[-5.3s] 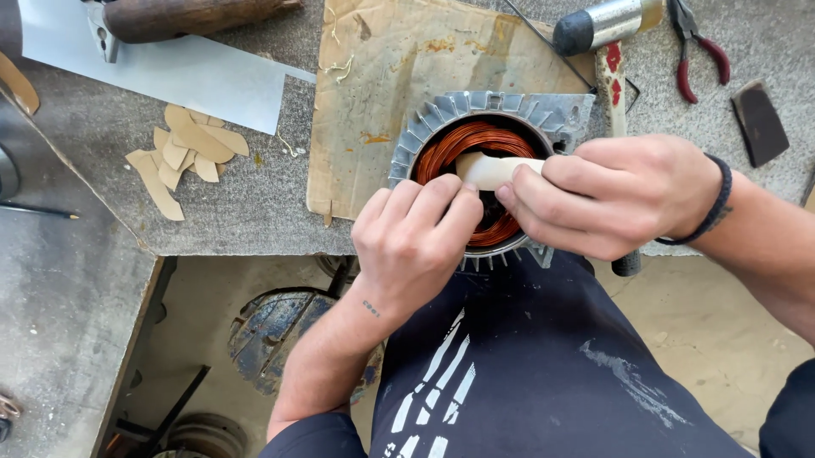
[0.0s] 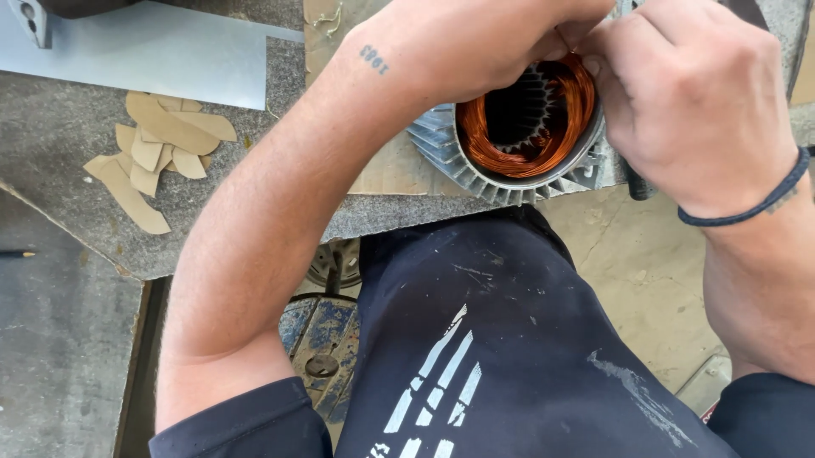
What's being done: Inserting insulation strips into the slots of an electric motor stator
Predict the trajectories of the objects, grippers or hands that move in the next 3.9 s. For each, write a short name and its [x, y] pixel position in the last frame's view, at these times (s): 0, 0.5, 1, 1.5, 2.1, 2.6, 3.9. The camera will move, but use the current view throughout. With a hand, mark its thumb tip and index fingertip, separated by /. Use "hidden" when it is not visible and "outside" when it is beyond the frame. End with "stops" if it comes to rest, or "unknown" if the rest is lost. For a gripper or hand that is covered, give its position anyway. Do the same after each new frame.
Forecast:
finned motor stator with copper windings: [520, 112] [522, 107] [520, 107] [531, 113] [548, 112] [552, 102] [547, 110]
tan paper insulation strip: [576, 51] [608, 71] [597, 72] [594, 64] [596, 58] [597, 58] hidden
left hand: [548, 28]/[548, 42] [580, 41]/[571, 35] [555, 46]/[565, 53] [563, 34]/[554, 44] [541, 44]/[586, 38] [563, 47]/[592, 48] [555, 56]/[606, 65]
right hand: [604, 34]/[607, 50] [640, 63]/[660, 72] [624, 85]/[623, 87] [612, 65]/[617, 72] [616, 62]/[613, 64] [619, 62]/[613, 65] [623, 66]/[625, 79]

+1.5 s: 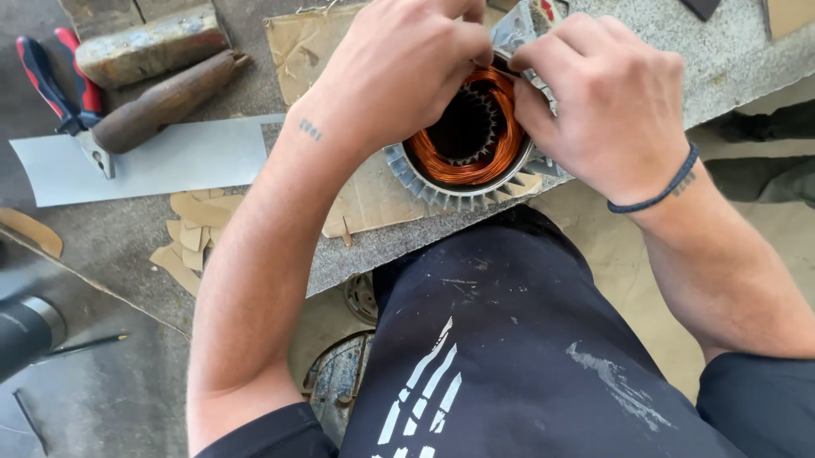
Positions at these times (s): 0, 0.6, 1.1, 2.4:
left hand: [467, 57]/[465, 66] [449, 71]/[486, 55] [467, 67]/[491, 61] [463, 76]/[512, 69]

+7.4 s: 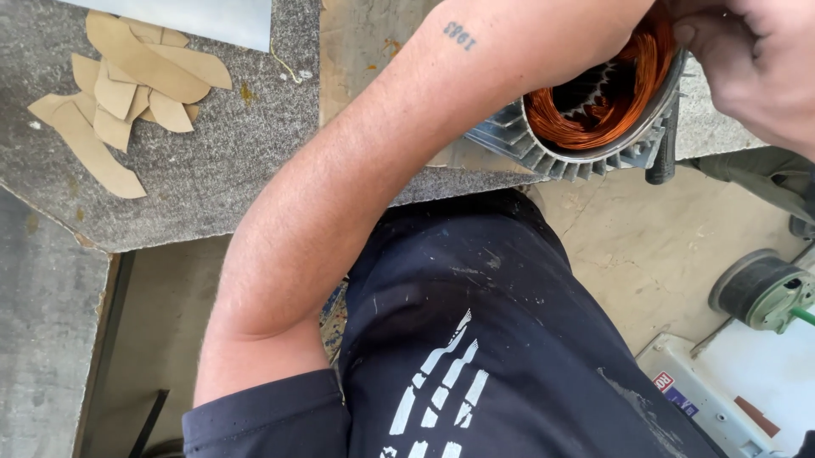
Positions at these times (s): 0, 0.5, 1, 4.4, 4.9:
finned motor stator with copper windings: hidden hidden [580, 67] [574, 87] [568, 83]
right hand: [694, 17]/[673, 19] [670, 42]/[666, 29] [682, 14]/[685, 12] [664, 58]/[692, 58] [640, 57]/[685, 63]

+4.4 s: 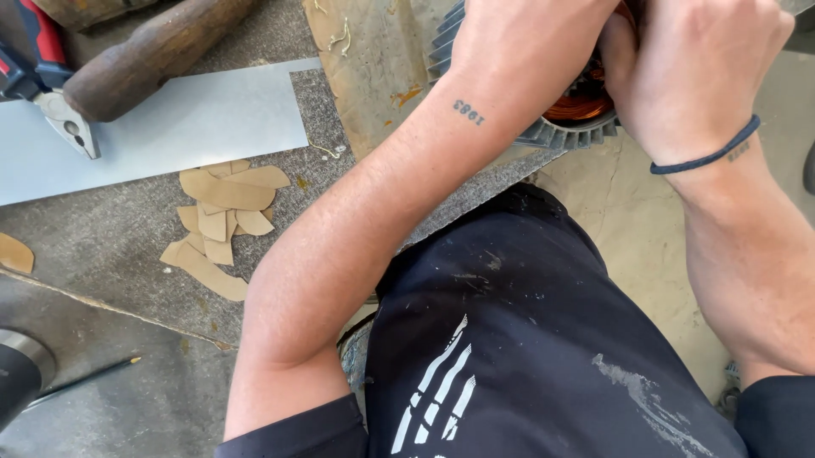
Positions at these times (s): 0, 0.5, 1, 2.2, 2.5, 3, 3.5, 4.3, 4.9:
finned motor stator with copper windings: [558, 74] [550, 75] [551, 72] [549, 55] [546, 56] [559, 53] [561, 59] [550, 61] [578, 48]
right hand: [629, 18]/[654, 11] [606, 28]/[649, 19] [602, 21]/outside [644, 7]/outside [638, 10]/outside [663, 31]/[653, 10] [634, 69]/[648, 11] [639, 88]/[641, 3] [697, 86]/outside

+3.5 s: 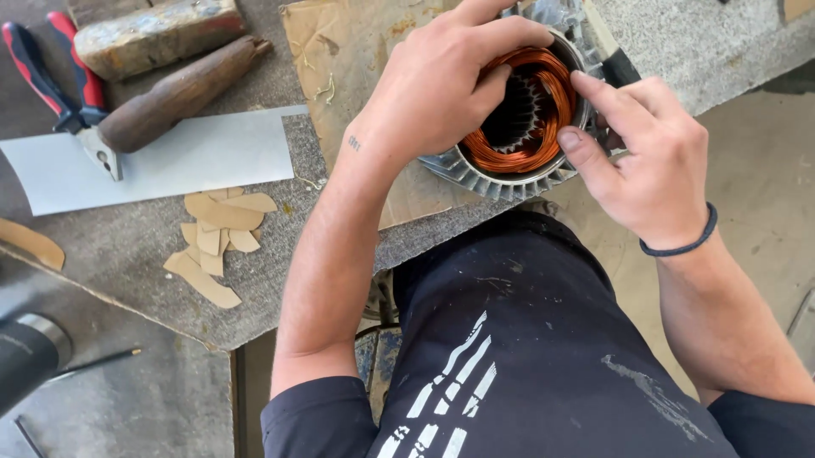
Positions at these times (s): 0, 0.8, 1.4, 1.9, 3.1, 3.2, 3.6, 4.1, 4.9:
finned motor stator with copper windings: [516, 111] [486, 122] [497, 117] [472, 116] [515, 91] stops
tan paper insulation strip: [201, 280] [201, 280] [201, 280] [201, 280] [191, 275] [202, 287] [236, 293] [200, 319] [200, 319]
left hand: [500, 65]/[546, 40] [525, 56]/[551, 27] [527, 49]/outside [397, 82]/[435, 50] [209, 299]/[157, 279] [202, 309]/[159, 288] [288, 316]/[226, 315] [253, 194]/[174, 178] [168, 349]/[172, 345]
right hand: [565, 127]/[579, 77] [562, 146]/[568, 71] [615, 147]/[604, 59] [631, 125]/[550, 34] [617, 54]/[589, 35] unknown

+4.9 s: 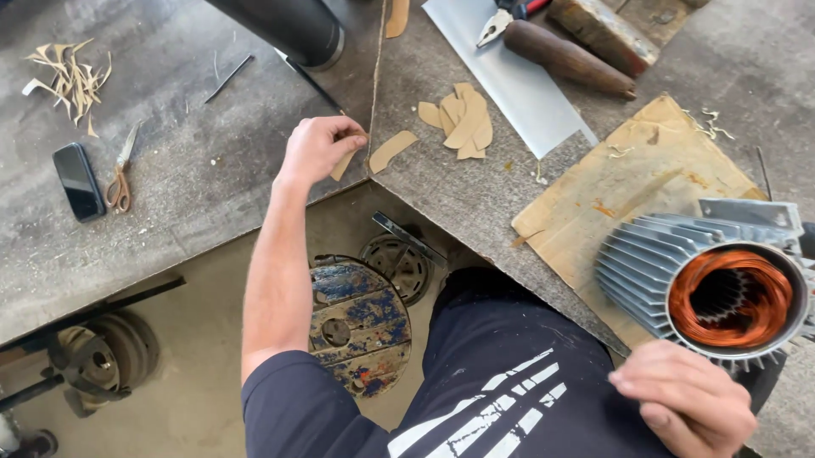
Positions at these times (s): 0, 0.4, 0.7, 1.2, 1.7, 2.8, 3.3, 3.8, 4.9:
tan paper insulation strip: [392, 150] [392, 150] [392, 164] [399, 170] [370, 136] [370, 136] [370, 136] [370, 136] [368, 125]
tan paper insulation strip: [344, 160] [363, 138] [363, 138] [363, 138] [355, 129] [351, 98] stops
tan paper insulation strip: hidden hidden hidden hidden hidden [443, 149] [427, 160] [393, 159] [358, 114]
tan paper insulation strip: hidden hidden hidden hidden hidden hidden [484, 152] [484, 152] [502, 172]
left hand: [362, 138]/[364, 139] [348, 128]/[350, 105] [377, 201]/[379, 170] [385, 187]/[391, 195] [348, 165]/[345, 133] [436, 177]/[426, 130] [406, 164]/[411, 155] [407, 191]/[398, 161] [372, 167]/[365, 145]
right hand: [633, 407]/[616, 384] [484, 297]/[480, 290] [463, 278]/[461, 272] [421, 215]/[425, 198] [383, 148]/[382, 132] [474, 140]/[479, 130] [450, 177]/[453, 173] [405, 172]/[405, 156] [510, 191]/[515, 169]

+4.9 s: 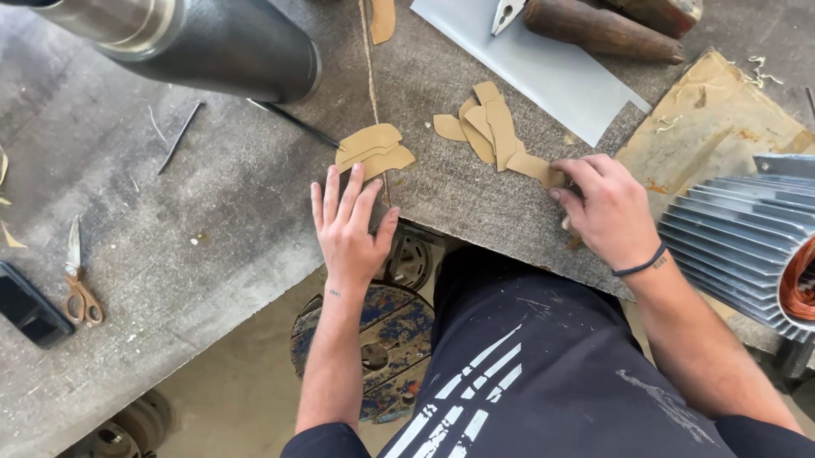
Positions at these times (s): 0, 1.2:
tan paper insulation strip: [536, 168] [483, 230]
left hand: [399, 207]/[382, 182] [463, 233]/[467, 227]
right hand: [554, 190]/[555, 164] [479, 259]/[485, 244]

